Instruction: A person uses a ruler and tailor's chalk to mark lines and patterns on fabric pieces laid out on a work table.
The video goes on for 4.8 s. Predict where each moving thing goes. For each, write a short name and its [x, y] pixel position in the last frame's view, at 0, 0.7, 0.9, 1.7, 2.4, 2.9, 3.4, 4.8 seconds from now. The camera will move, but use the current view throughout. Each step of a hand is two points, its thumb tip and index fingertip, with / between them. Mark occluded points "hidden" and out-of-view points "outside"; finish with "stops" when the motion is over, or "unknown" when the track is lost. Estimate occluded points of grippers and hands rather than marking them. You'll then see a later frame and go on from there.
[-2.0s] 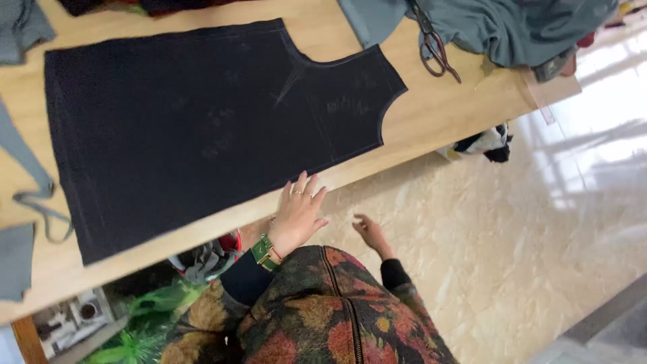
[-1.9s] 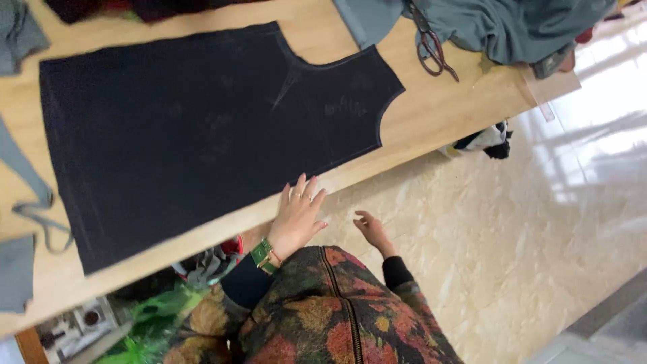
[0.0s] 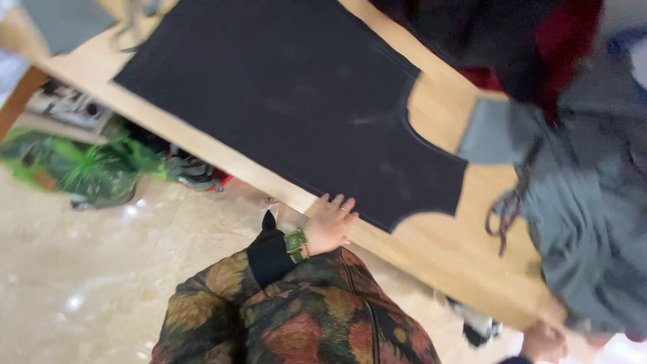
clear plastic ruler: hidden [565, 338] [549, 355] [550, 359] [319, 117] [311, 120] [311, 124] [343, 120]
narrow gray fabric strip: [131, 25] [131, 25] [131, 25] [131, 25] [131, 25] outside [92, 163] hidden
left hand: [348, 240]/[354, 214] [358, 246]/[376, 221] [359, 250]/[378, 225] [351, 246]/[370, 224] [146, 46]/[140, 32] [150, 23]/[152, 20] [102, 177]/[97, 175] [318, 200]/[332, 189]
right hand: [541, 323]/[541, 331] [534, 362]/outside outside outside [412, 163]/[410, 173] [403, 172]/[403, 176] [386, 163]/[397, 159] [390, 171]/[402, 162]

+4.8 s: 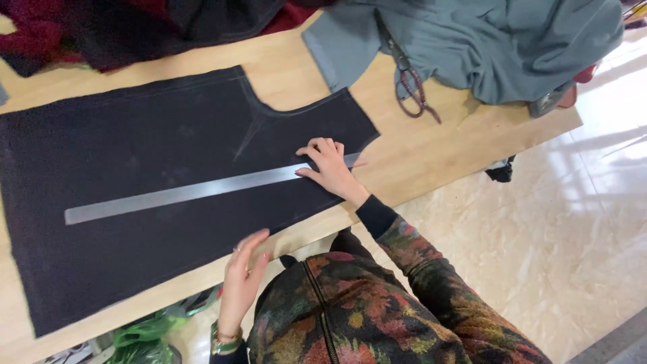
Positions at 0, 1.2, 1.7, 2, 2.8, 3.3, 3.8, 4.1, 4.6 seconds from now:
large crumpled gray fabric: [490, 45] outside outside outside outside outside outside outside outside
left hand: [269, 254]/[270, 234] [333, 202]/[316, 191] [331, 201]/[313, 190] [333, 201]/[315, 190] [334, 195]/[315, 185] stops
right hand: [299, 168]/[299, 152] outside [479, 43]/[476, 31] [459, 44]/[462, 35] outside outside/[537, 6] [465, 21]/[460, 19] [390, 36]/outside [486, 8]/outside

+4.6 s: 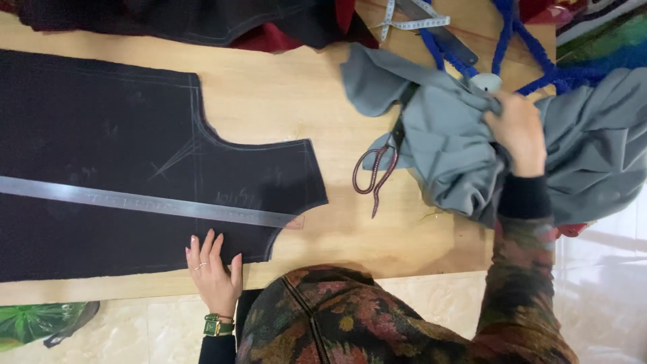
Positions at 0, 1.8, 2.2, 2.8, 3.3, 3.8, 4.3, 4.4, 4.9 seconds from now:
large crumpled gray fabric: [490, 147] [473, 208] stops
black and red fabric pile: [202, 20] [202, 20] outside outside outside hidden hidden hidden hidden
left hand: [236, 253]/[222, 237] [235, 254]/[218, 240] [238, 250]/[219, 238] [236, 254]/[221, 244] [247, 272]/[232, 249] [252, 285]/[244, 256] [262, 291]/[250, 258] [263, 291]/[248, 257] [252, 275]/[227, 247]

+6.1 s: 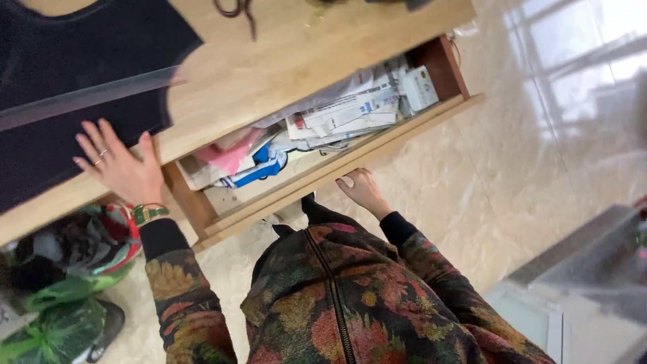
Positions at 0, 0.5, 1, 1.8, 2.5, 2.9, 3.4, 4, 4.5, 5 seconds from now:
clear plastic ruler: [76, 101] [76, 101] [76, 101] [76, 101] [76, 101] [76, 101] [76, 101] [76, 101] [76, 101] outside
wooden drawer: [321, 147] [320, 141] [320, 141] [320, 141] [320, 141] [320, 141] [320, 141] [313, 122] hidden hidden
small white chalk box: [420, 89] [420, 89] [429, 82] [421, 88] [421, 85] [409, 72] [409, 72] [409, 72] hidden hidden
white tailor's chalk: hidden hidden hidden hidden hidden [420, 93] [392, 168] [368, 114] [269, 123] [140, 111]
left hand: [145, 132]/[101, 120] [144, 118]/[101, 105] [143, 115]/[101, 104] [138, 119]/[97, 109] [139, 118]/[99, 107] [140, 115]/[101, 105] [140, 120]/[101, 109] [142, 126]/[97, 115] [139, 129]/[95, 118] [27, 127]/outside
right hand: [336, 180]/[338, 176] [388, 104]/[386, 108] [426, 97]/[427, 99] [410, 105]/[403, 101] [414, 107]/[414, 109] [419, 91]/[422, 90] [397, 162]/[395, 170] [370, 113]/[366, 113] [265, 121]/[273, 124] [141, 113]/[151, 112]

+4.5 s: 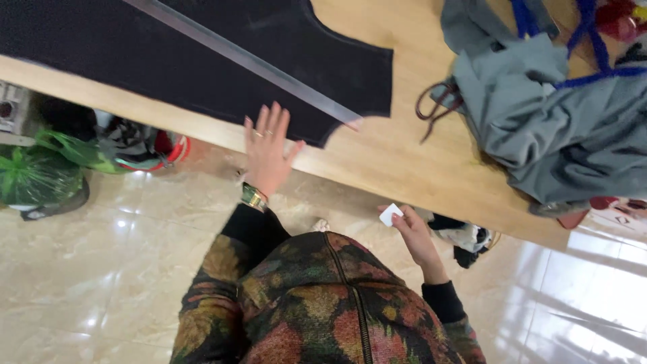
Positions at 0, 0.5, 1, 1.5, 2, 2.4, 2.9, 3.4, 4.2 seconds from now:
clear plastic ruler: [224, 49] [223, 54] [213, 53] [210, 71] [218, 56] [220, 54] [218, 44] [214, 34] outside
white tailor's chalk: [390, 214] [320, 133] [334, 105] [340, 21] outside outside outside outside [275, 36]
left hand: [305, 140]/[288, 110] [238, 73]/[232, 48] [254, 66]/[236, 47] [257, 38]/[243, 27] [281, 70]/[260, 35] [291, 80]/[264, 38] [285, 70]/[259, 36] stops
right hand: [390, 212]/[391, 217] [320, 135]/[326, 140] [334, 104]/[343, 105] [337, 23]/[340, 20] outside outside outside outside [272, 35]/[279, 37]

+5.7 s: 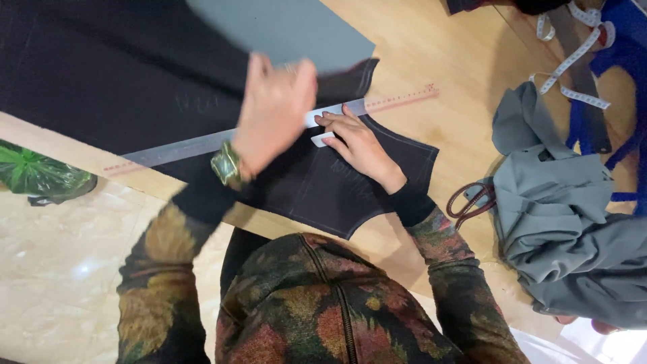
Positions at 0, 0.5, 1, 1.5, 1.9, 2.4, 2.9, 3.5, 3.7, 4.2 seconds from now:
clear plastic ruler: [273, 127] [387, 98] [386, 113] stops
black and red fabric pattern piece: [207, 106] [240, 148] [234, 150] [236, 153] [234, 155] [235, 154] [235, 157] [239, 159] [242, 158] [246, 155]
white tailor's chalk: [322, 140] [340, 125] [358, 111] [376, 97] [292, 103] [355, 91] [395, 107] [379, 140] stops
left hand: [313, 84]/[306, 88] [307, 102]/[296, 96] [307, 132]/[307, 117] [317, 141]/[317, 119] [316, 142]/[315, 121] [316, 142]/[316, 120] [321, 153]/[319, 126] [235, 160]/[232, 136] [238, 144]/[241, 125] [245, 138]/[240, 132]
right hand: [320, 140]/[324, 138] [333, 137]/[335, 133] [351, 142]/[351, 135] [376, 98]/[381, 93] [296, 103]/[292, 99] [358, 93]/[356, 89] [398, 106]/[401, 104] [378, 138]/[378, 134] stops

